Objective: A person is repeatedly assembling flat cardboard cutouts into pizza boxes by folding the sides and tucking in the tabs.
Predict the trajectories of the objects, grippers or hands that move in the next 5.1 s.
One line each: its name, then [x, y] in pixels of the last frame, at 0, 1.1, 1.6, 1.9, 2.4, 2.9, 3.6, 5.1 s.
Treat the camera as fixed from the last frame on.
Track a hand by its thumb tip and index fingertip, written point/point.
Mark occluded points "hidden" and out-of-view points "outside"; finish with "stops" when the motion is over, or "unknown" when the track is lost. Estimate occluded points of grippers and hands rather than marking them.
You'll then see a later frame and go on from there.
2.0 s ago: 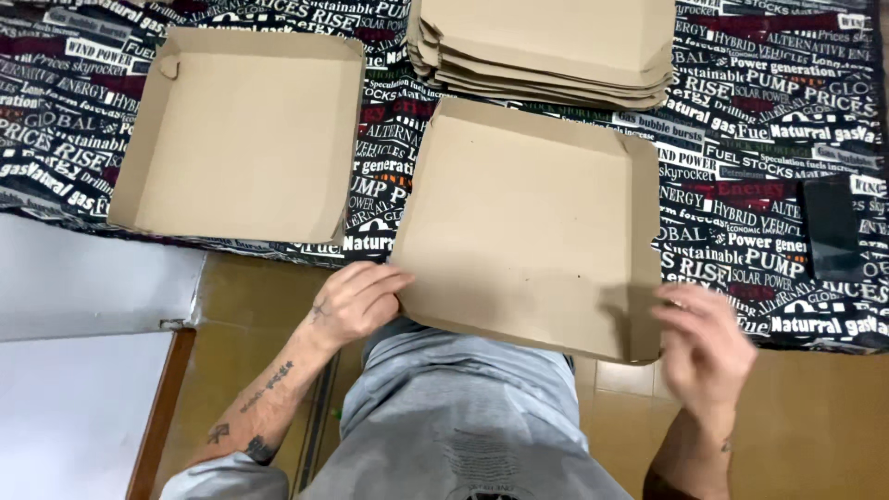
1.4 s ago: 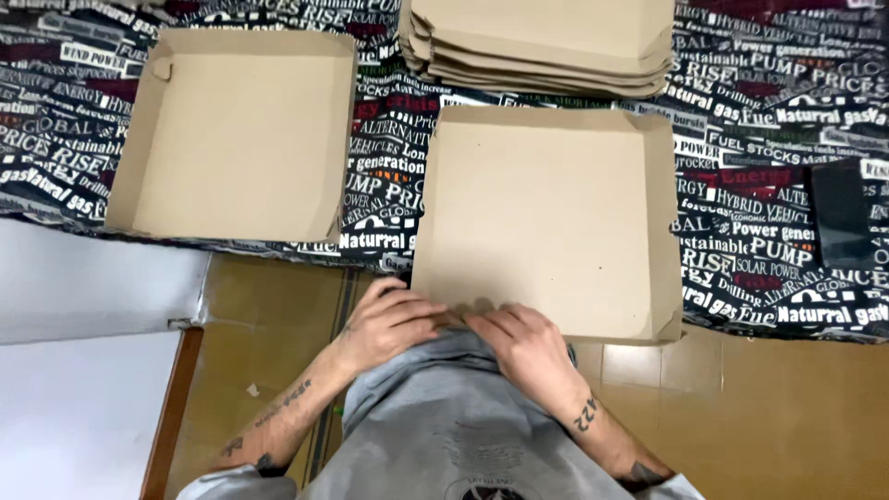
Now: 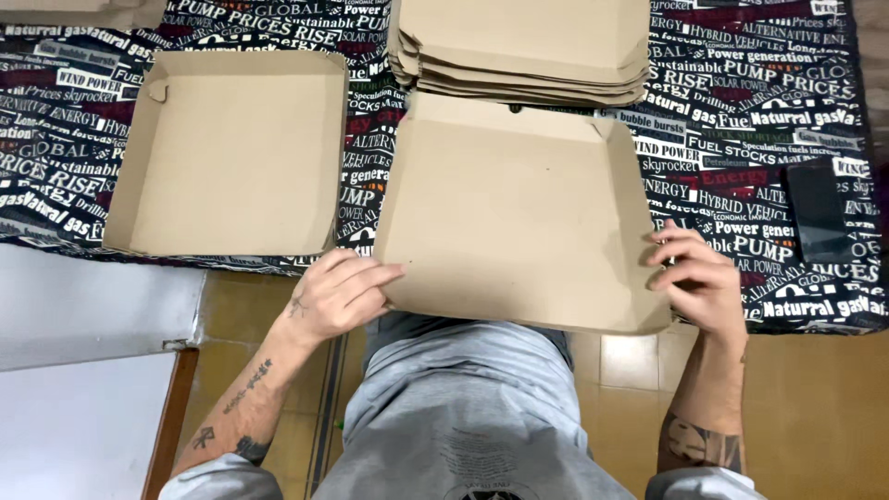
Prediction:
brown cardboard pizza box half: [517, 215] [622, 248] outside outside outside stops
brown cardboard pizza box half: [229, 153] [229, 153] [229, 153] [229, 152] [258, 173] [425, 238] [503, 226] [524, 223]
left hand: [397, 293]/[376, 297] [320, 281]/[321, 280] [323, 240]/[314, 235] [330, 241]/[323, 237] [369, 274]/[348, 291] [358, 393]/[370, 382] [388, 341]/[383, 327] [454, 338]/[437, 346]
right hand: [654, 291]/[654, 292] [781, 258]/[763, 245] outside [541, 35]/[509, 12] [451, 153]/[427, 117] [446, 351]/[439, 347] [507, 336]/[484, 326] [529, 332]/[513, 307]

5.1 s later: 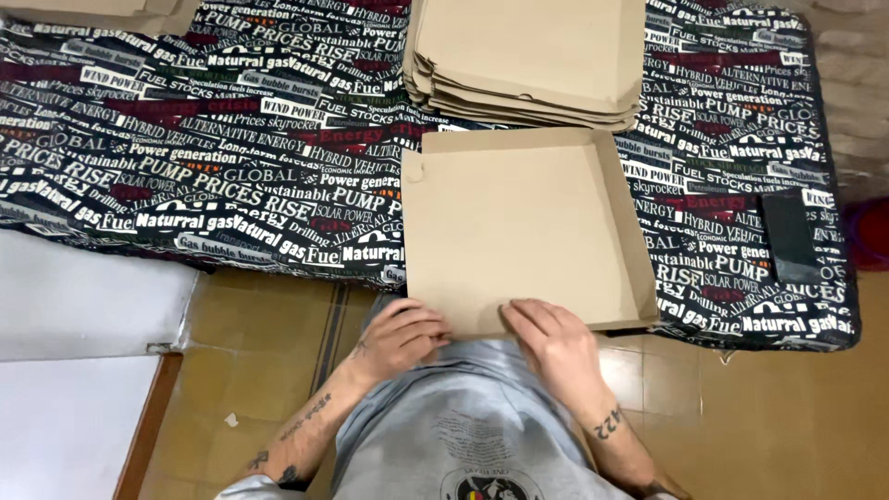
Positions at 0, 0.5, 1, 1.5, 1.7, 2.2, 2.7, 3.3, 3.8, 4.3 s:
brown cardboard pizza box half: [521, 232] [492, 218] [515, 251] outside outside [529, 26] stops
brown cardboard pizza box lid: [83, 6] [83, 6] [83, 6] [83, 6] [83, 6] [83, 6] outside outside [525, 228] [521, 209]
left hand: [453, 335]/[436, 343] [414, 323]/[417, 304] [428, 318]/[435, 315] [443, 25]/[478, 10] [442, 51]/[469, 37] [310, 22]/outside outside [162, 123]/[136, 54] [382, 282]/[406, 263] [467, 297]/[470, 256]
right hand: [523, 337]/[508, 312] [589, 320]/[577, 291] [680, 310]/[666, 310] [749, 19]/[737, 21] [644, 73]/[618, 50] [540, 247]/[533, 198] [558, 262]/[561, 246] [534, 250]/[531, 215] [621, 280]/[602, 276] [645, 259]/[624, 244]

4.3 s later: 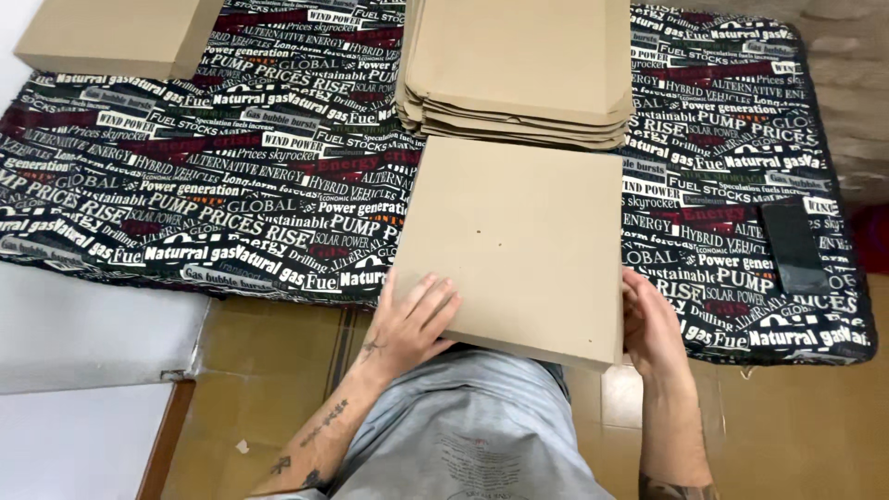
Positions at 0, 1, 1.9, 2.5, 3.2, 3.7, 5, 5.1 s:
brown cardboard pizza box lid: [511, 247] [494, 244] [489, 241] [544, 286] [508, 255] [517, 247] stops
left hand: [465, 332]/[465, 293] [313, 292]/[266, 284] [410, 331]/[402, 330] [410, 294]/[399, 285] [426, 325]/[415, 313] [440, 320]/[432, 319] [410, 313]/[406, 317] [421, 319]/[414, 327]
right hand: [643, 287]/[623, 271] [464, 346]/[461, 330] [475, 341]/[463, 338] [602, 404]/[590, 391] [644, 294]/[628, 285] [489, 339]/[472, 331] [654, 303]/[647, 285] [600, 333]/[597, 311]

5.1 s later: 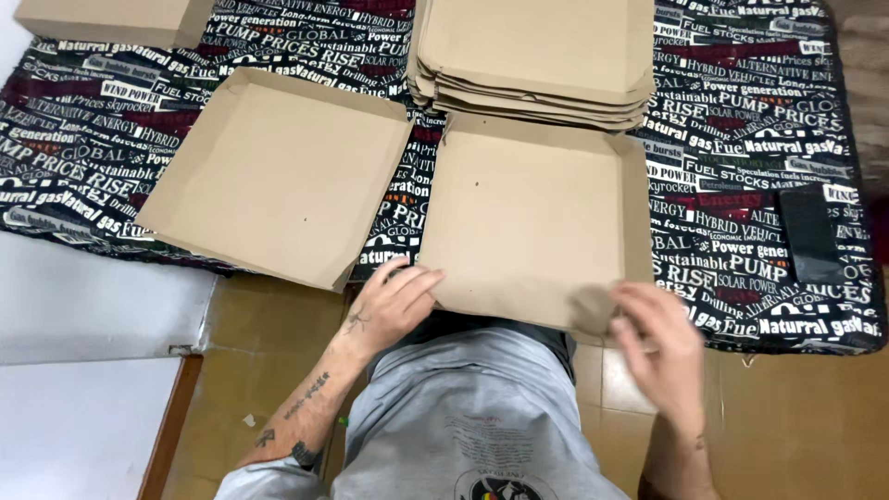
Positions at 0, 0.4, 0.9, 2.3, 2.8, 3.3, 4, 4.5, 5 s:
brown cardboard pizza box lid: [538, 225] [552, 225] [533, 288] [533, 250] [649, 85] [536, 7] stops
brown cardboard pizza box base: [281, 176] [281, 176] [281, 176] [281, 176] [281, 176] [272, 172] [356, 226] [503, 248] [497, 247]
left hand: [434, 294]/[426, 302] [462, 306]/[454, 310] [411, 262]/[418, 259] [400, 310]/[430, 309] [374, 272]/[356, 249] [352, 281]/[340, 277] [342, 372]/[332, 366] [379, 352]/[383, 354] [413, 354]/[405, 334]
right hand: [615, 313]/[612, 291] [504, 322]/[488, 317] [607, 403]/[581, 397] [615, 355]/[569, 315] [716, 172]/[705, 181] [546, 98]/[555, 76] [415, 312]/[414, 309] [532, 368]/[520, 353] [519, 350]/[507, 340]

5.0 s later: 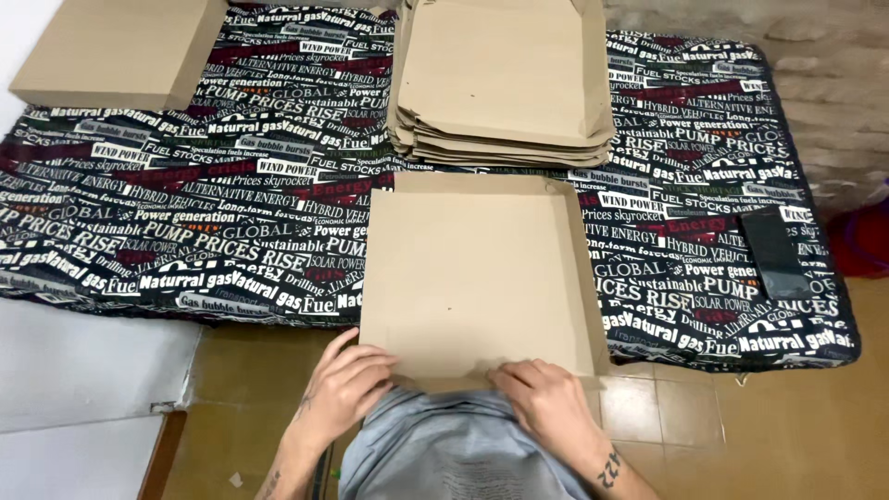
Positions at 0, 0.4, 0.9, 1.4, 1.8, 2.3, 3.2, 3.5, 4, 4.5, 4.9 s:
brown cardboard pizza box base: [479, 281] [461, 303] [461, 283] [497, 272] [472, 273] [515, 286] [506, 276] [513, 280] [533, 167] [505, 60] [505, 54]
left hand: [404, 391]/[396, 372] [345, 357]/[335, 374] [309, 290]/[293, 266] [432, 366]/[457, 358] [366, 321]/[374, 326] [449, 418]/[438, 399] [385, 380]/[377, 375] [409, 367]/[441, 336] [437, 261]/[445, 249] [373, 180]/[364, 150] [246, 129]/[237, 118]
right hand: [509, 380]/[496, 371] [550, 229]/[559, 202] [594, 262]/[585, 239] [613, 357]/[601, 341] [505, 399]/[512, 398] [481, 403]/[477, 395] [530, 367]/[510, 332] [542, 376]/[509, 342] [646, 246]/[568, 219] [539, 104]/[512, 80] [511, 169]/[505, 133]

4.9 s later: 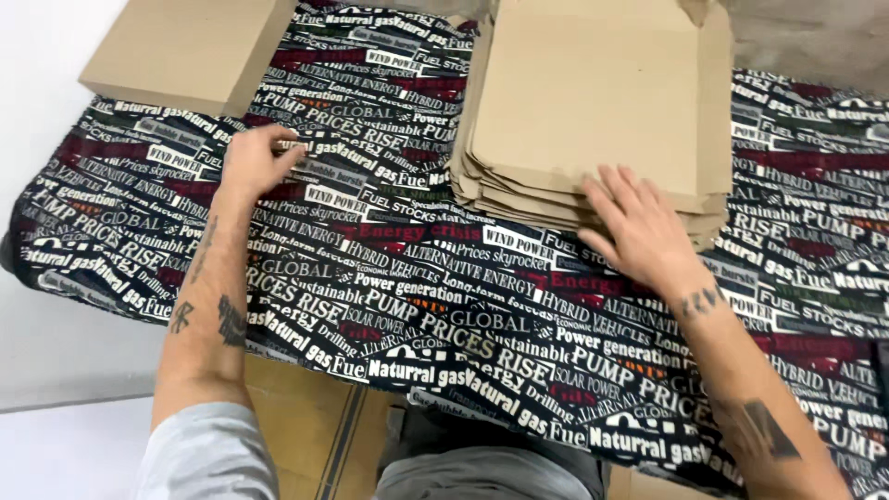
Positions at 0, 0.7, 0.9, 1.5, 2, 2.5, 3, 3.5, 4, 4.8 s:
brown cardboard pizza box lid: [192, 49] [182, 38] [183, 35] [263, 179] [365, 304] [340, 337] [279, 308] [328, 299] outside [655, 490]
brown cardboard pizza box base: hidden hidden hidden hidden hidden hidden [329, 384] [298, 337] stops
left hand: [300, 152]/[293, 138] [240, 112]/[212, 83] [215, 100]/[203, 70] [249, 295]/[250, 239] [301, 422]/[317, 394] [262, 429]/[269, 407] [171, 387]/[184, 344] [234, 335]/[232, 354] [417, 463]/[408, 430] outside/[506, 492]
right hand: [587, 243]/[588, 200] [650, 418]/[662, 401] [646, 429]/[658, 409] [626, 414]/[638, 384] [571, 411]/[569, 384] [454, 348]/[465, 338] [375, 340]/[369, 310] [546, 419]/[553, 400] outside/[771, 473] outside/[532, 499]

